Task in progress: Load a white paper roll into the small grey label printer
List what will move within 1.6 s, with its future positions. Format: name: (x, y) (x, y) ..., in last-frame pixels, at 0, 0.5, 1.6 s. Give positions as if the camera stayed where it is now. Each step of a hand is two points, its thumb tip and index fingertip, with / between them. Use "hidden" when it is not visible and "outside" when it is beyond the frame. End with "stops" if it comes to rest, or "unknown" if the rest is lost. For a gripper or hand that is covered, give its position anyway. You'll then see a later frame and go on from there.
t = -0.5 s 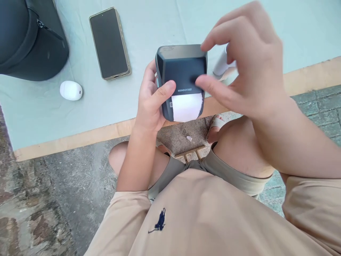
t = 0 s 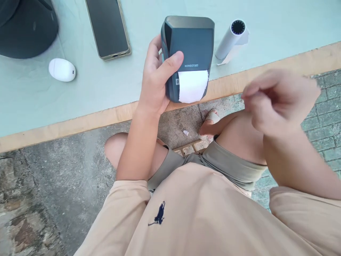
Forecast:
right hand: (256, 96)/(243, 98) (316, 143)/(305, 137) (313, 138)/(319, 128)

